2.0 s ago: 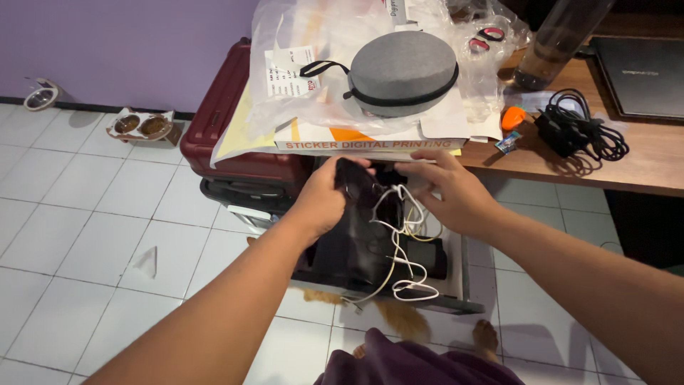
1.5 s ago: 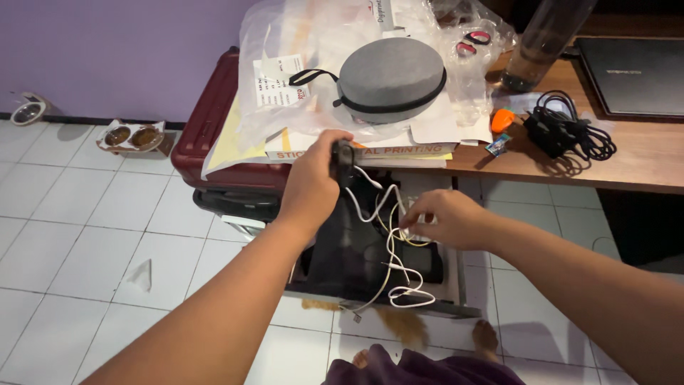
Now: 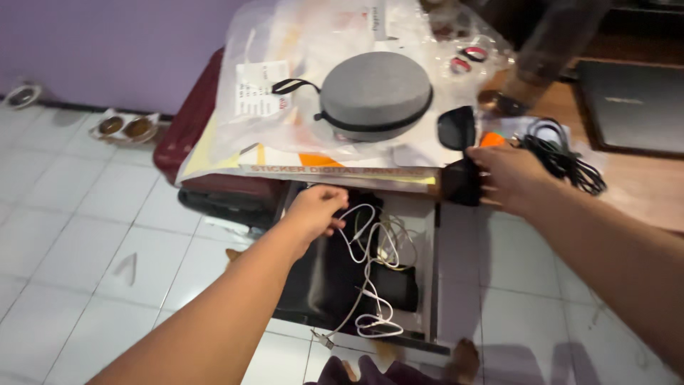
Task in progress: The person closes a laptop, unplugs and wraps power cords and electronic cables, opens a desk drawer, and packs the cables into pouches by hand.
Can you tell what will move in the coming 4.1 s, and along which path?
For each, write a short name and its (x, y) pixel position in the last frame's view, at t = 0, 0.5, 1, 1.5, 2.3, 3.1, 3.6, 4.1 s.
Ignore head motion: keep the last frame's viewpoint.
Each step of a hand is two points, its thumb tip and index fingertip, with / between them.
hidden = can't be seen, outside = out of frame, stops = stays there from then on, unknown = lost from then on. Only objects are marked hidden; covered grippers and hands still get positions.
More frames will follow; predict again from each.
black sunglasses: (458, 155) (447, 130) (461, 136) stops
black zippered pouch: (340, 267) (340, 267) (341, 256) (330, 268) (294, 226) (459, 109) (567, 78) (585, 104)
white cable: (370, 267) (370, 267) (370, 267) (365, 275) (323, 212) (469, 261) (624, 224) (546, 134)
beige braided cable: (391, 244) (391, 244) (403, 247) (384, 276) (332, 215) (582, 43) outside (631, 88)
left hand: (347, 197)/(349, 197) (323, 229)/(326, 232) (318, 244)/(309, 243) (325, 261)/(300, 260) (249, 219)/(274, 234) (385, 165)/(441, 193) (500, 134)/(590, 186) (465, 90)/(472, 106)
right hand: (472, 153)/(473, 159) (463, 114)/(471, 105) (389, 238)/(409, 216) (363, 251)/(377, 263) (349, 202)/(352, 196) (593, 75)/(607, 75) outside (608, 107)/(622, 107)

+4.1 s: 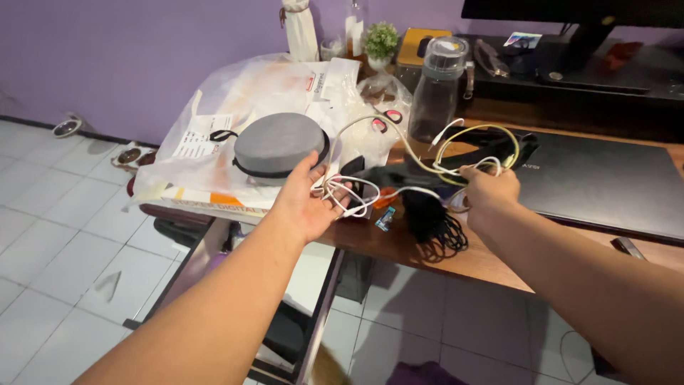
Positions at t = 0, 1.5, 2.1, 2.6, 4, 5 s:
black zippered pouch: (449, 166) (430, 185) (430, 185) (442, 188) (410, 212) (429, 200)
white cable: (351, 195) (315, 159) (370, 154) (348, 160) (338, 170) (338, 170)
beige braided cable: (460, 155) (363, 148) (380, 163) stops
black power adapter with cord: (433, 222) (433, 222) (433, 222) (437, 231) (505, 208) (536, 226)
left hand: (314, 154)/(330, 166) (282, 133)/(283, 135) (359, 145)/(335, 117) (361, 187)/(358, 179) (468, 199)/(456, 185) (398, 230)/(404, 192)
right hand: (464, 169)/(478, 170) (386, 122)/(386, 123) (479, 239)/(482, 243) (431, 233)/(460, 232) (540, 189)/(531, 200) (541, 223)/(541, 232)

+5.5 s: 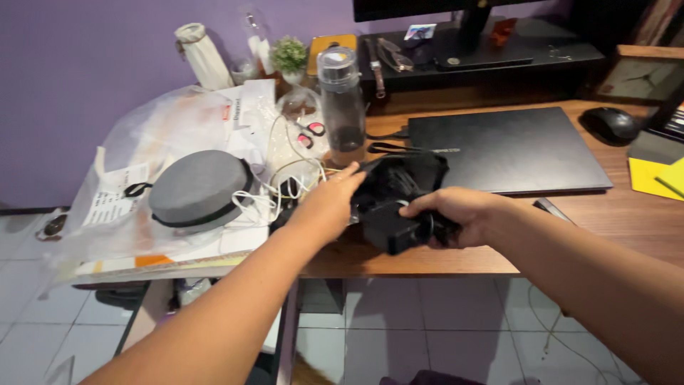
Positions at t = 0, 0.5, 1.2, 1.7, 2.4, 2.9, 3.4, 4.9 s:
black zippered pouch: (395, 187) (402, 191) (390, 199) (366, 214) (369, 244) stops
white cable: (262, 201) (262, 201) (262, 201) (262, 201) (264, 199) (271, 194) (231, 204) (273, 201)
beige braided cable: (299, 176) (299, 176) (299, 176) (299, 176) (308, 185) (280, 115) (266, 122) (417, 171)
black power adapter with cord: (404, 227) (373, 224) hidden hidden hidden hidden hidden hidden
left hand: (338, 200)/(360, 176) (352, 210)/(371, 168) (338, 245)/(381, 205) (346, 277)/(393, 230) (326, 215)/(318, 189) (264, 106)/(266, 116) (162, 102)/(179, 112) (402, 151)/(394, 133)
right hand: (404, 211)/(410, 215) (366, 209)/(363, 214) (406, 195)/(405, 201) (426, 210)/(421, 208) (417, 192)/(419, 181) (352, 177)/(353, 153) (283, 134)/(273, 118) (432, 171)/(426, 183)

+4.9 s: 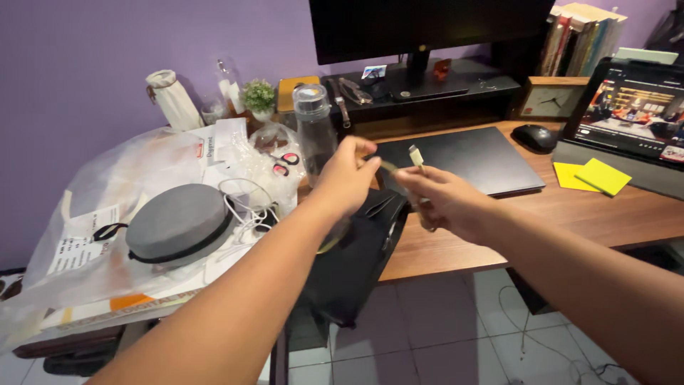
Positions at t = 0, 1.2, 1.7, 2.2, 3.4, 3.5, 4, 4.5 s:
white cable: (248, 212) (248, 212) (248, 212) (248, 212) (384, 238) (387, 235) (329, 210) (245, 217)
beige braided cable: (393, 173) (511, 158) (470, 153) (457, 137) (417, 155) (416, 150) (447, 128) (408, 151)
left hand: (377, 162)/(369, 149) (393, 176)/(375, 188) (439, 120)/(424, 144) (465, 143)/(452, 104) (421, 144)/(399, 105) (415, 166)/(373, 114) (314, 166)/(321, 178) (200, 167)/(206, 161)
right hand: (405, 174)/(400, 185) (518, 119)/(506, 133) (443, 148)/(452, 159) (430, 156)/(428, 159) (391, 165)/(387, 163) (396, 157)/(390, 158) (427, 121)/(423, 119) (400, 141)/(398, 139)

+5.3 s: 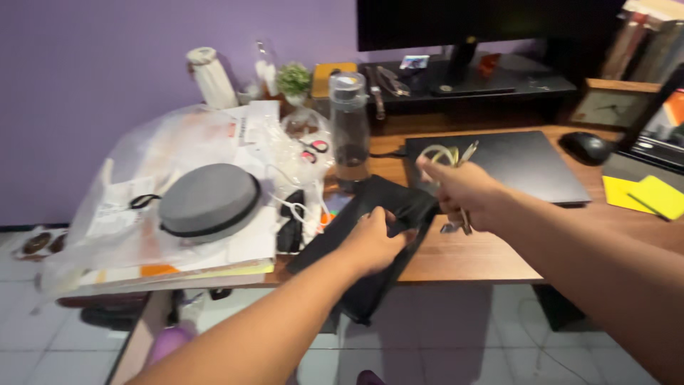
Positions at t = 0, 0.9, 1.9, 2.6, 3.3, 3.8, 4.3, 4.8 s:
black zippered pouch: (369, 244) (397, 259) (387, 241) (387, 235) (380, 240) (380, 241) (387, 243) (391, 241)
beige braided cable: (447, 176) (454, 213) (391, 244) (384, 240) (377, 237) (380, 237) (398, 269) (415, 297)
left hand: (416, 231)/(387, 215) (442, 164)/(447, 189) (367, 223)/(368, 222) (361, 208)/(368, 218) (350, 209)/(361, 217) (361, 210)/(367, 218) (391, 228)/(380, 220) (423, 273)/(415, 235)
right hand: (422, 164)/(431, 187) (455, 199)/(443, 220) (399, 265)/(398, 260) (370, 256)/(365, 253) (385, 246)/(373, 242) (386, 242)/(384, 236) (405, 236)/(398, 234) (433, 272)/(435, 276)

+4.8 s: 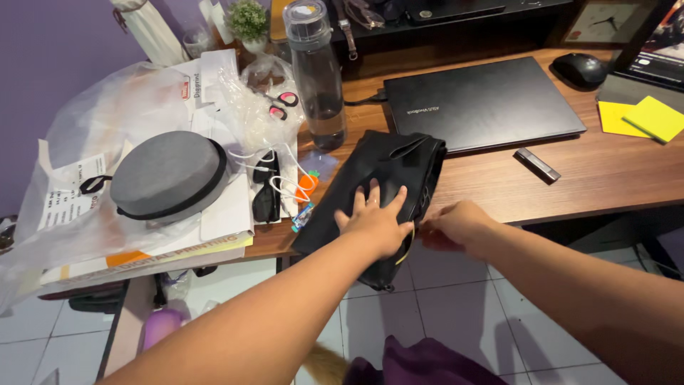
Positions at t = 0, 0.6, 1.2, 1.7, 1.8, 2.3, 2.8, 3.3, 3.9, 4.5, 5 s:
black zippered pouch: (376, 198) (370, 197) (354, 205) stops
white cable: (282, 178) (282, 178) (282, 178) (259, 163) (244, 166) (64, 235) outside (2, 337) (41, 342) (73, 346) (123, 260)
left hand: (413, 227)/(403, 186) (384, 206)/(354, 176) (361, 184)/(332, 157) (249, 141)/(250, 125) (221, 133)/(230, 115) (41, 135)/(55, 105) outside outside (72, 278)/(68, 247) (120, 303)/(100, 228) (123, 251)/(145, 230)
right hand: (424, 222)/(426, 226) (400, 197)/(369, 203) (436, 172)/(443, 184) (372, 157)/(382, 145) (336, 163)/(343, 147) (211, 184)/(209, 196) (111, 277)/(89, 273) (61, 258)/(23, 279) (67, 270)/(81, 292) (89, 274)/(111, 304) (165, 184)/(167, 213)

